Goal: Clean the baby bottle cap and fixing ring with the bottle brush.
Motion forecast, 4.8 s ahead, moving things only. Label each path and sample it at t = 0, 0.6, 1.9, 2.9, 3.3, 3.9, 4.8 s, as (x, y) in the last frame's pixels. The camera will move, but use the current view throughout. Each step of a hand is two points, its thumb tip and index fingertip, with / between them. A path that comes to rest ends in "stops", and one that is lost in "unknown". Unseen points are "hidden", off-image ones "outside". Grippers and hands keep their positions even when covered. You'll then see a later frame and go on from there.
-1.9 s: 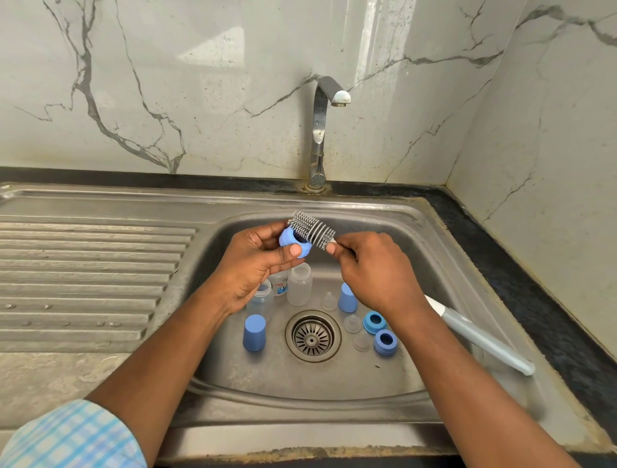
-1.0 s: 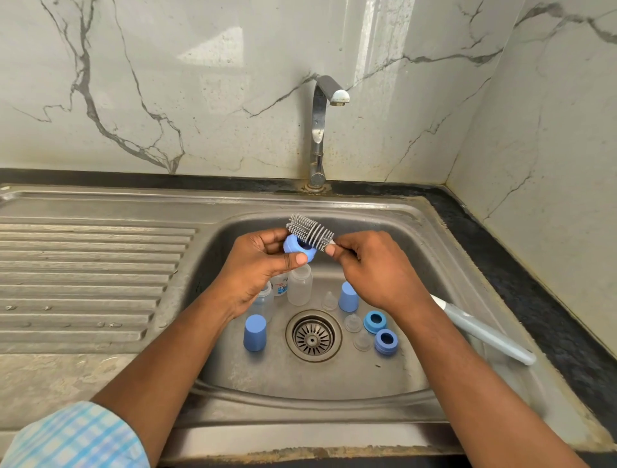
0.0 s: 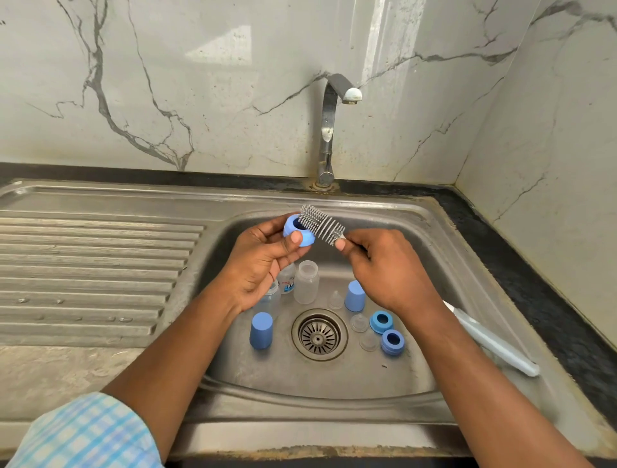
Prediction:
grey and white bottle brush: (323, 225) (320, 234) (356, 250) (347, 257) (348, 263) (428, 225) (495, 227)
blue fixing ring: (299, 231) (298, 234) (343, 308) (371, 367) stops
left hand: (299, 238)/(303, 218) (301, 242)/(304, 223) (355, 323)/(347, 302) (374, 367)/(368, 340) (360, 341)/(338, 344) (329, 293)/(321, 280) (326, 287)/(317, 273)
right hand: (337, 238)/(348, 262) (335, 245)/(348, 269) (365, 260)/(372, 277) (358, 267)/(366, 283) (363, 275)/(367, 288) (447, 245)/(450, 236) (502, 257)/(502, 255)

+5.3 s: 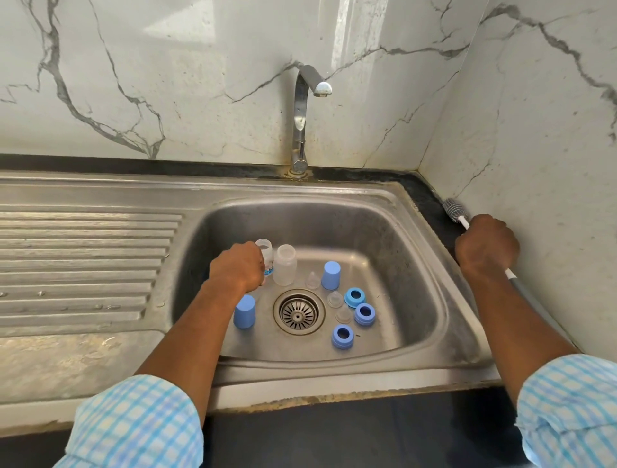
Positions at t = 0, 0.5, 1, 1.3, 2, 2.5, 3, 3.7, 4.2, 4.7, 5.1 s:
grey and white bottle brush: (455, 209) (422, 202) (313, 210) (302, 217) (281, 233) (285, 223) (292, 225) (287, 219) (306, 223) (282, 222) (294, 226)
blue bottle cap: (245, 312) (249, 319) (267, 304) (266, 227) (256, 216) (268, 211) (285, 217) (267, 210) (304, 213) (275, 208) (274, 213)
left hand: (261, 279)/(256, 264) (262, 309)/(243, 284) (261, 295)/(248, 285) (254, 227)/(258, 229) (248, 209)/(251, 211) (261, 212)/(259, 201) (281, 207)/(276, 207) (261, 211)/(256, 199) (293, 209)/(290, 204) (267, 223)/(263, 205) (266, 218)/(262, 205)
right hand: (476, 236)/(477, 235) (452, 236)/(450, 235) (355, 234)/(348, 234) (344, 232)/(342, 229) (327, 237)/(325, 229) (321, 237)/(322, 245) (316, 238)/(316, 237) (323, 229)/(325, 241) (322, 223)/(326, 231) (322, 232)/(315, 223) (330, 236)/(324, 232)

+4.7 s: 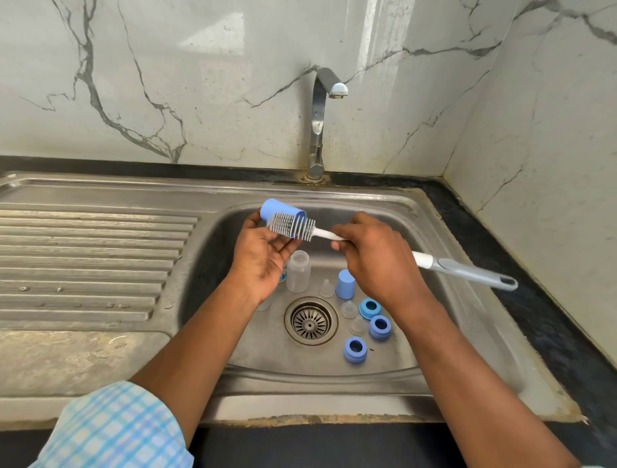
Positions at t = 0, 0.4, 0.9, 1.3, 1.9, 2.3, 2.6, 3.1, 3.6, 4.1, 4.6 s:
grey and white bottle brush: (293, 227) (305, 231) (308, 235) (313, 229) (313, 234) (319, 235) (307, 229) (318, 233) (316, 234) (315, 207) (327, 199)
blue bottle cap: (281, 211) (279, 217) (280, 217) (278, 217) (298, 226) (304, 222) (287, 214) (304, 225) (303, 216) (289, 218) (307, 217)
left hand: (279, 227)/(276, 209) (277, 222)/(274, 209) (282, 214)/(271, 211) (274, 217)/(266, 206) (303, 217)/(292, 214) (309, 225)/(299, 210) (285, 220)/(272, 198) (306, 215)/(299, 212) (305, 219)/(296, 199) (283, 212)/(286, 211) (302, 218)/(302, 209)
right hand: (334, 238)/(327, 229) (342, 242)/(336, 238) (346, 240)/(343, 230) (353, 237)/(349, 227) (335, 239)/(334, 241) (339, 235)/(342, 247) (335, 239)/(342, 253) (338, 236)/(339, 243) (338, 240)/(342, 253) (346, 228)/(357, 247) (352, 222)/(360, 245)

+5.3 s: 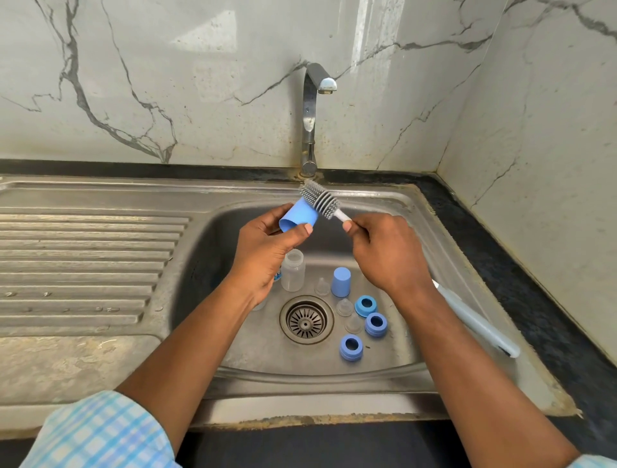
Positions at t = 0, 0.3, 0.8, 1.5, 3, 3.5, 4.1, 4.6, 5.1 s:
grey and white bottle brush: (320, 200) (314, 201) (328, 201) (291, 214) (325, 192) (316, 193) (318, 187) (318, 199) (329, 187)
left hand: (306, 228)/(300, 206) (308, 236)/(297, 207) (307, 241)/(301, 201) (274, 205)/(286, 214) (296, 214)/(300, 223) (287, 207)/(295, 218) (276, 204)/(296, 217) (287, 212)/(299, 216) (293, 208)/(307, 218)
right hand: (347, 220)/(355, 243) (342, 219)/(349, 238) (352, 218)/(357, 237) (323, 230)/(336, 254) (350, 217)/(361, 241) (340, 220)/(350, 242) (343, 212)/(349, 235) (343, 221)/(355, 246) (354, 210)/(365, 237)

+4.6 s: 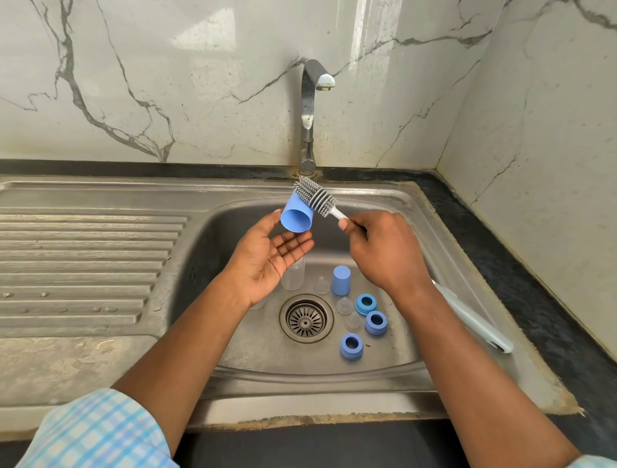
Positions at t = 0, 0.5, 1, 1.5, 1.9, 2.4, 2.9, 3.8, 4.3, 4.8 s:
grey and white bottle brush: (316, 197) (328, 185) (312, 188) (305, 196) (299, 203) (287, 220) (315, 199) (319, 197) (311, 199) (313, 202)
blue bottle cap: (297, 211) (303, 209) (292, 207) (287, 199) (288, 207) (282, 196) (268, 205) (306, 223) (285, 217) (291, 214)
left hand: (286, 210)/(298, 214) (292, 207)/(306, 217) (279, 201)/(303, 213) (274, 201)/(302, 212) (277, 197)/(306, 206) (267, 195)/(296, 204) (277, 213)/(262, 200) (309, 244)/(301, 212) (291, 229)/(279, 208) (295, 225)/(286, 204)
right hand: (342, 219)/(354, 244) (353, 208)/(364, 235) (339, 215)/(351, 241) (336, 219)/(351, 244) (330, 223)/(346, 249) (322, 233)/(347, 258) (343, 216)/(361, 242) (343, 213)/(361, 239) (337, 216)/(361, 247) (339, 217)/(362, 245)

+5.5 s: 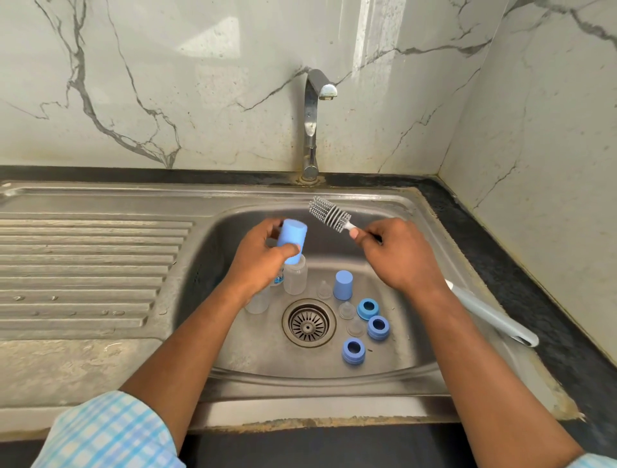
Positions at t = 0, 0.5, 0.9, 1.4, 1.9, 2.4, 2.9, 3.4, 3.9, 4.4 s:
grey and white bottle brush: (331, 214) (327, 225) (328, 228) (330, 229) (376, 224) (361, 228) (353, 216) (312, 246) (298, 246) (298, 236)
blue bottle cap: (291, 240) (262, 315) (250, 322) (249, 325) (250, 331) stops
blue bottle cap: (343, 285) (343, 285) (343, 285) (343, 285) (343, 285) (348, 285) (320, 226) (289, 236) (275, 233) (278, 223)
left hand: (295, 245)/(291, 224) (263, 323)/(264, 296) (242, 327)/(247, 305) (238, 329)/(244, 303) (295, 270)/(293, 267) (338, 286)/(345, 268) (311, 225)/(310, 227) (276, 238)/(282, 222) (275, 222)/(274, 222) (273, 216)/(268, 212)
right hand: (352, 227)/(377, 255) (349, 235)/(373, 261) (348, 238)/(372, 264) (350, 239)/(371, 265) (390, 231)/(405, 256) (377, 235)/(386, 250) (376, 230)/(386, 249) (346, 253)/(346, 249) (331, 250)/(330, 245) (324, 245)/(330, 255)

